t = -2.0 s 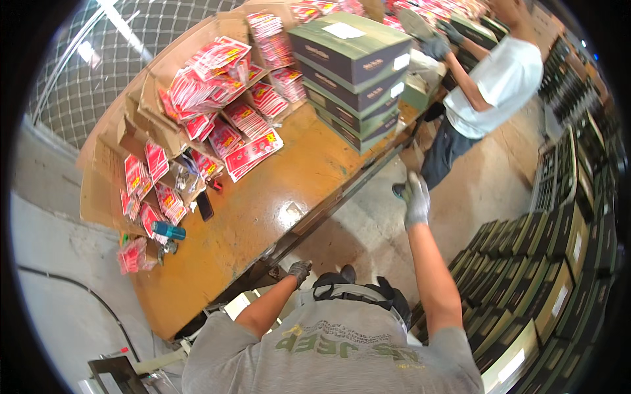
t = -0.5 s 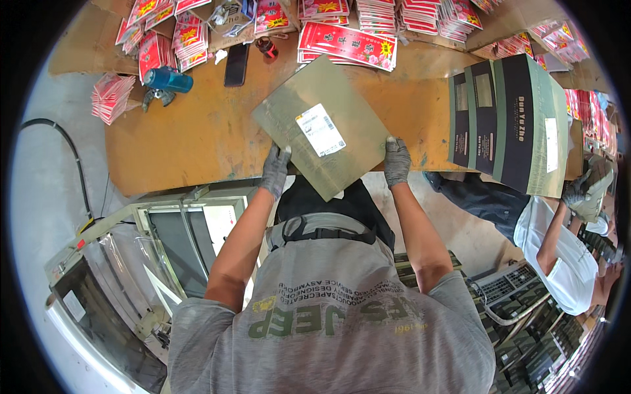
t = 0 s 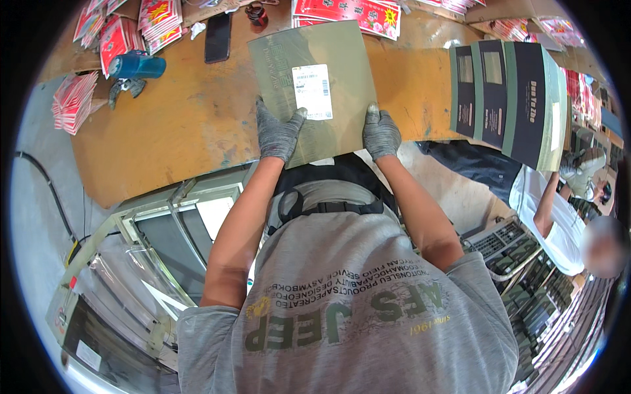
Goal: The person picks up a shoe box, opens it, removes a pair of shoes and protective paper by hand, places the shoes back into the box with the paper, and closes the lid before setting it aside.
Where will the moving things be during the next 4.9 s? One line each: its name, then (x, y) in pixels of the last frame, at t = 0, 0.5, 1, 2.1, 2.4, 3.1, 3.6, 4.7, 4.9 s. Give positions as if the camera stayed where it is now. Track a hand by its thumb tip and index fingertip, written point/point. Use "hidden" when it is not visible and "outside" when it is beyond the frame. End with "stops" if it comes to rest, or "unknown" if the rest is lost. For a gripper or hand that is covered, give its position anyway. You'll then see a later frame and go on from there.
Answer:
olive green shoe box: (313, 93) (314, 91) (316, 92) (329, 132) (324, 134) (314, 108) (267, 116) (275, 113) (275, 113)
beige shoe: hidden hidden hidden hidden hidden (409, 106) (409, 106) (373, 97) (400, 103)
white tissue paper: hidden hidden hidden hidden hidden (384, 115) (384, 115) (308, 108) (320, 102)
left hand: (302, 112)/(269, 96) (294, 119)/(279, 114) (292, 119)/(278, 115) (205, 165)/(189, 116) (214, 180)/(190, 122) (268, 125)/(190, 63) (163, 168)/(165, 172) (314, 107)/(285, 79) (310, 107)/(282, 80)
right hand: (371, 106)/(376, 120) (368, 107)/(376, 119) (373, 107)/(359, 107) (370, 63)/(336, 73) (361, 64)/(332, 75) (379, 76)/(351, 69) (363, 91)/(363, 79) (401, 99)/(382, 94) (420, 122)/(413, 105)

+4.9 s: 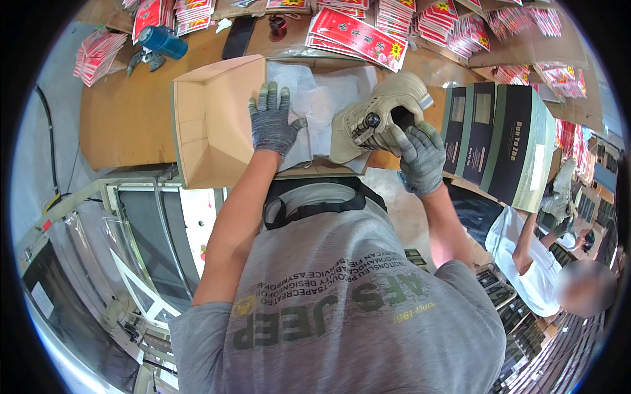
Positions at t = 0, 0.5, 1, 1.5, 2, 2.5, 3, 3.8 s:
beige shoe: (380, 118) (409, 118) (395, 121) (409, 124) (399, 123) stops
beige shoe with cardboard tag: hidden hidden hidden (330, 138) (294, 121) (291, 126) (310, 129) (325, 148)
white tissue paper: (311, 108) (344, 111) (351, 113) (262, 110) (222, 122) (225, 131) stops
left hand: (304, 119)/(285, 88) (301, 121)/(283, 88) (367, 123)/(340, 108) (212, 128)/(208, 119) (200, 147)/(196, 131) (291, 146)/(277, 111) (316, 148)/(295, 107) (319, 150)/(316, 116)
right hand: (400, 144)/(396, 127) (382, 152)/(386, 133) (372, 154)/(370, 134) (396, 156)/(396, 147) (309, 138)/(313, 124) (334, 142)/(334, 114) (346, 146)/(354, 125) (326, 199)/(340, 158)

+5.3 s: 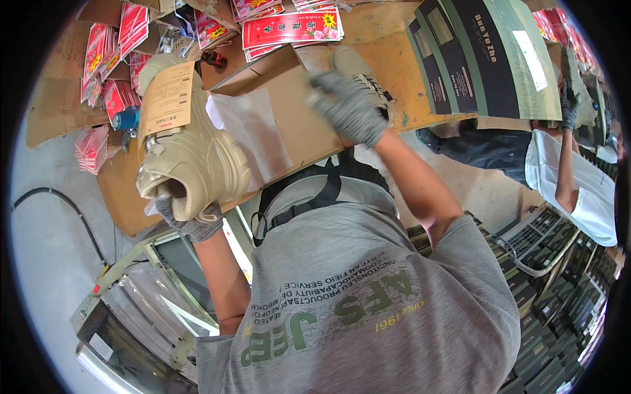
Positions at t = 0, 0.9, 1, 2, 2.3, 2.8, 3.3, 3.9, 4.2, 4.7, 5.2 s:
beige shoe: (359, 79) (365, 95) (366, 95) outside outside outside (348, 63) (362, 78) (315, 56) (299, 92) (286, 101)
beige shoe with cardboard tag: (187, 143) (230, 139) (231, 138) (156, 49) (123, 30) (140, 79) (227, 125) (240, 142) (240, 142) hidden hidden
white tissue paper: (248, 133) (248, 133) (248, 133) (248, 133) (248, 133) (248, 133) (248, 133) (200, 156) (218, 126) (256, 113) (265, 128)
left hand: (158, 193)/(163, 159) (214, 171)/(218, 147) (214, 171)/(219, 146) (206, 104)/(169, 67) (187, 71)/(144, 49) (161, 68)/(176, 31) (261, 122)/(243, 108) (218, 159)/(184, 190) (272, 132)/(259, 117) (266, 138)/(237, 122) (272, 146)/(252, 127)
right hand: (311, 102)/(308, 82) (378, 124)/(376, 118) (378, 124)/(376, 120) (346, 56)/outside (372, 43)/outside (292, 61)/outside (344, 101)/(363, 73) (370, 122)/(390, 76) (340, 111)/(341, 49) (273, 77)/(273, 68) (292, 99)/(293, 76)

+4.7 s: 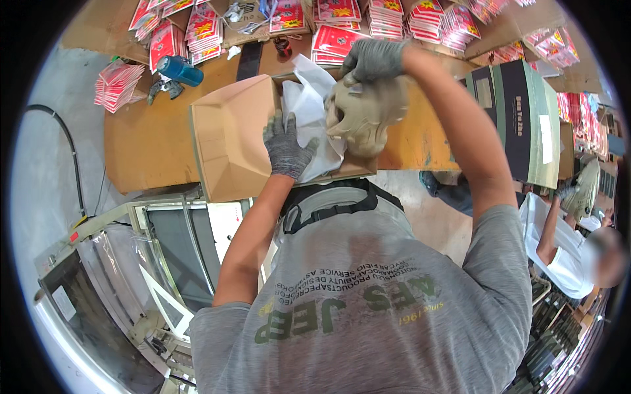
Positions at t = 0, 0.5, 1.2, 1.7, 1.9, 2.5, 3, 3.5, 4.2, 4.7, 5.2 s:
olive green shoe box: (276, 133) (276, 133) (276, 133) (276, 133) (276, 133) (279, 128) (318, 125) (326, 119) (345, 116) (341, 122) (338, 119)
beige shoe: (365, 110) (341, 112) (339, 106) (354, 99) (354, 99) (354, 99) hidden hidden hidden hidden hidden
white tissue paper: (311, 113) (309, 130) (293, 116) (293, 116) (293, 116) (293, 116) hidden hidden hidden hidden hidden
red insole packet: outside outside outside (306, 96) (326, 108) (327, 120) hidden hidden hidden hidden hidden
left hand: (311, 140)/(290, 115) (313, 149)/(299, 125) outside (311, 160)/(307, 156) (335, 174)/(330, 168) (256, 186)/(264, 190) (290, 177)/(263, 164) (332, 174)/(327, 168) (304, 101)/(286, 97) (302, 144)/(289, 152) (289, 50)/(270, 41)
right hand: (350, 89)/(348, 81) (348, 113)/(355, 93) (345, 132)/(357, 110) (349, 133)/(359, 112) (357, 126)/(368, 107) (338, 136)/(348, 108) (371, 101)/(376, 91) (347, 87)/(345, 77) (371, 143)/(375, 140) (377, 135)/(397, 123) (375, 144)/(394, 138)

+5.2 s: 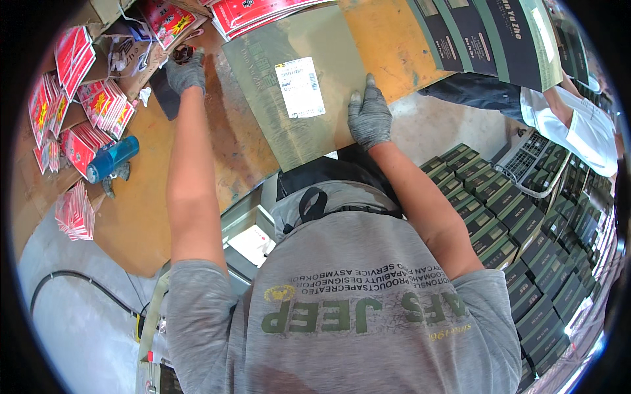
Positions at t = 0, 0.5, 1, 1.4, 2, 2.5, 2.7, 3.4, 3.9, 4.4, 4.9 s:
olive green shoe box: (299, 87) (299, 68) (290, 70) (300, 85) (302, 85) (308, 89) (316, 87) (448, 164) (496, 311) (467, 299) (473, 305)
small red and black roller tool: (184, 55) (290, 113) (295, 71) (198, 63) (190, 54) stops
left hand: (199, 47)/(174, 52) (274, 92)/(291, 92) (267, 88)/(297, 94) (221, 61)/(201, 57) (236, 96)/(222, 94) (302, 125)/(260, 123) (314, 116)/(256, 124) (262, 94)/(268, 97) (288, 88)/(282, 92) (296, 121)/(293, 114) (317, 163)/(309, 155)
right hand: (355, 95)/(372, 77) (294, 139)/(293, 97) (290, 84)/(305, 59) (350, 106)/(369, 77) (356, 102)/(371, 86) (356, 112)/(360, 101) (358, 124)/(359, 114) (427, 190)/(420, 165) (466, 327)/(470, 316) (449, 294)/(455, 297) (473, 190)/(482, 185)

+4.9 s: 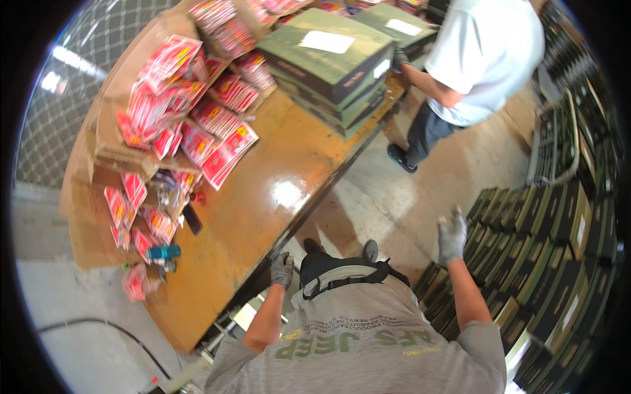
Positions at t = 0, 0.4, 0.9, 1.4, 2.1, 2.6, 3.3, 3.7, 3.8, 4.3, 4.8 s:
olive green shoe box: (327, 54) (327, 49) (275, 147) (258, 210) (251, 207) (248, 206) (263, 208) (258, 211) (247, 212) (216, 200) (213, 196)
left hand: (290, 258)/(287, 254) (268, 291)/(266, 289) (245, 256)/(244, 254) (248, 238)/(246, 240) (200, 217)/(186, 225) (199, 220)/(182, 221) (241, 246)/(242, 246) (248, 251)/(250, 247) (239, 253)/(243, 250) (199, 230)/(197, 228) (190, 227)/(190, 227)
right hand: (441, 219)/(455, 207) (357, 52)/(362, 52) (300, 188)/(303, 181) (304, 204)/(317, 189) (263, 197)/(264, 170) (263, 196)/(263, 169) (275, 181)/(284, 165) (306, 188)/(303, 195) (299, 184)/(297, 190) (250, 172)/(252, 168) (237, 172)/(240, 164)

